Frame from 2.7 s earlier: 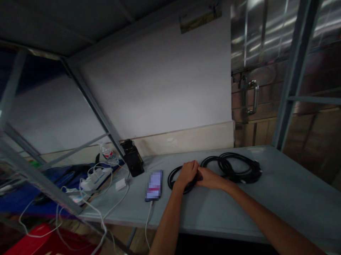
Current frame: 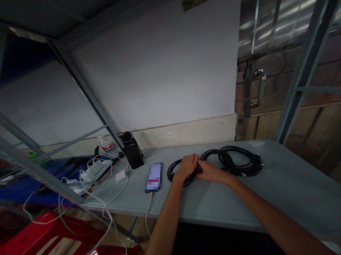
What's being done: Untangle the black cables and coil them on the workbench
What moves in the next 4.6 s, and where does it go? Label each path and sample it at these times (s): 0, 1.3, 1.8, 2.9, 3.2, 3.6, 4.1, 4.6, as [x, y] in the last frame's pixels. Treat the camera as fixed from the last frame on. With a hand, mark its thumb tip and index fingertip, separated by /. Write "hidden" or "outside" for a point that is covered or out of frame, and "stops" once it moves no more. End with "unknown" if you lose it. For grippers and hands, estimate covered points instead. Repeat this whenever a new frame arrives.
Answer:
black coiled cable: [182, 173] [181, 173] [182, 173] [182, 173] [182, 173] [181, 172] [181, 172] [190, 167]
right hand: [194, 177]/[193, 170] [194, 177]/[193, 170] [194, 177]/[193, 169] [194, 177]/[193, 169] [194, 177]/[194, 169] [194, 177]/[190, 156] [194, 174]/[191, 165] [198, 162]/[196, 156]

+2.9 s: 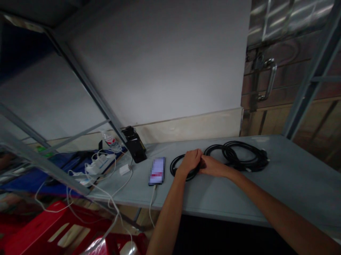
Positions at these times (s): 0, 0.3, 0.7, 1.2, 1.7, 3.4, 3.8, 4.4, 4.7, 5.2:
black coiled cable: [185, 167] [184, 168] [184, 167] [184, 167] [193, 162] [187, 154] [196, 155] [201, 156] [201, 155] [204, 159]
right hand: [197, 172]/[196, 164] [197, 172]/[197, 164] [197, 171]/[193, 151] [197, 168]/[194, 160] [201, 157]/[199, 151] [194, 170]/[191, 158] [193, 172]/[190, 168] [192, 169]/[190, 165] [193, 169]/[190, 165] [192, 172]/[191, 168]

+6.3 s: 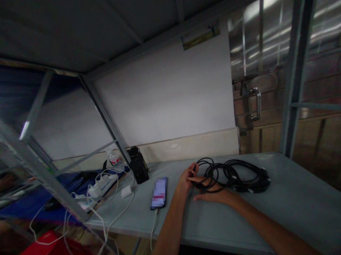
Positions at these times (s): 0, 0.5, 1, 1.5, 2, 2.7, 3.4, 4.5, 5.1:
black coiled cable: [205, 174] [205, 172] [207, 168] [213, 172] [212, 169] [195, 163] [195, 164] [192, 166] [195, 167]
left hand: [196, 167]/[194, 164] [195, 162]/[196, 164] [202, 163]/[202, 161] [214, 175]/[213, 173] [216, 178]/[214, 173] [197, 160]/[200, 160] [198, 163]/[199, 158] [193, 160]/[196, 157] [192, 159]/[199, 162]
right hand: [195, 198]/[188, 180] [195, 182]/[194, 188] [196, 178]/[194, 181] [199, 180]/[196, 180] [200, 183]/[198, 178] [197, 175]/[195, 175] [197, 174]/[195, 170] [201, 173]/[198, 172] [201, 176]/[197, 168]

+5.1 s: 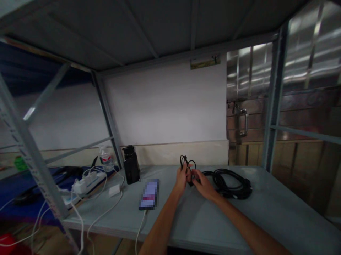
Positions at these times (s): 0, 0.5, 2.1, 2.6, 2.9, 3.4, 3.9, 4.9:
black coiled cable: [188, 170] [195, 171] [194, 175] [194, 172] [192, 173] [192, 178] stops
thin black cable: [232, 182] [232, 182] [232, 182] [232, 182] [232, 182] [232, 182] [234, 177] [232, 168]
left hand: [186, 162]/[192, 167] [200, 179]/[201, 173] [186, 177]/[186, 168] [186, 176]/[186, 166] [185, 177]/[185, 166] [186, 179]/[185, 168] [188, 172]/[191, 168] [192, 174]/[195, 173]
right hand: [192, 179]/[190, 172] [196, 168]/[197, 169] [197, 172]/[201, 173] [197, 170]/[200, 172] [196, 173]/[202, 168] [205, 177]/[206, 170] [222, 181]/[221, 181] [228, 149]/[227, 155]

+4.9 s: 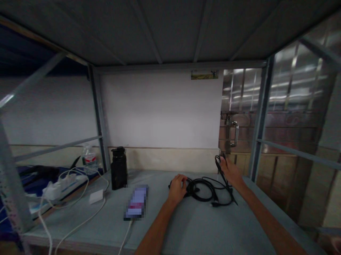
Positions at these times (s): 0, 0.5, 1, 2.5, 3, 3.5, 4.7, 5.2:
thin black cable: [224, 177] [213, 181] [227, 140] [194, 175] [190, 170] [192, 175] [196, 177] [196, 180]
left hand: [184, 181]/[188, 181] [186, 182]/[189, 183] [190, 182]/[191, 181] [183, 171]/[185, 170] [178, 171]/[179, 169] [184, 171]/[183, 170] [182, 171]/[182, 169] [186, 172]/[184, 171]
right hand: [221, 158]/[219, 164] [211, 168]/[212, 175] [235, 123]/[230, 132] [184, 191]/[185, 190] [196, 177]/[193, 174] [196, 174]/[198, 165] [210, 169]/[194, 175] unknown

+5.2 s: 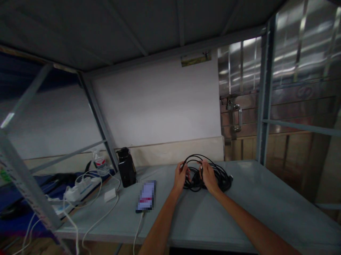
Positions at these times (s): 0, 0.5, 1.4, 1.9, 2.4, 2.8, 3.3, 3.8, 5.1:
thin black cable: [196, 171] [197, 172] [198, 177] [200, 176] [199, 176] [200, 175] [198, 177] [191, 171] [186, 166]
left hand: [188, 164]/[187, 163] [192, 165]/[191, 169] [194, 167]/[193, 161] [192, 165]/[194, 165] [191, 165]/[194, 164] [189, 164]/[192, 162] [191, 165]/[193, 166] [180, 160]/[183, 164] [174, 158]/[178, 164]

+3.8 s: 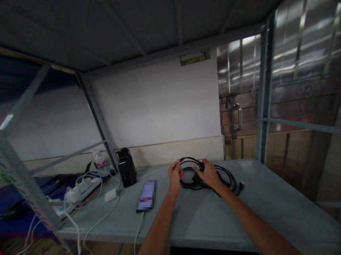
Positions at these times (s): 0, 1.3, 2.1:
thin black cable: [191, 171] [185, 165] [185, 165]
left hand: [180, 160]/[183, 164] [174, 158]/[178, 163] [172, 157]/[177, 161]
right hand: [193, 165]/[196, 162] [195, 165]/[194, 164] [186, 173]/[188, 177]

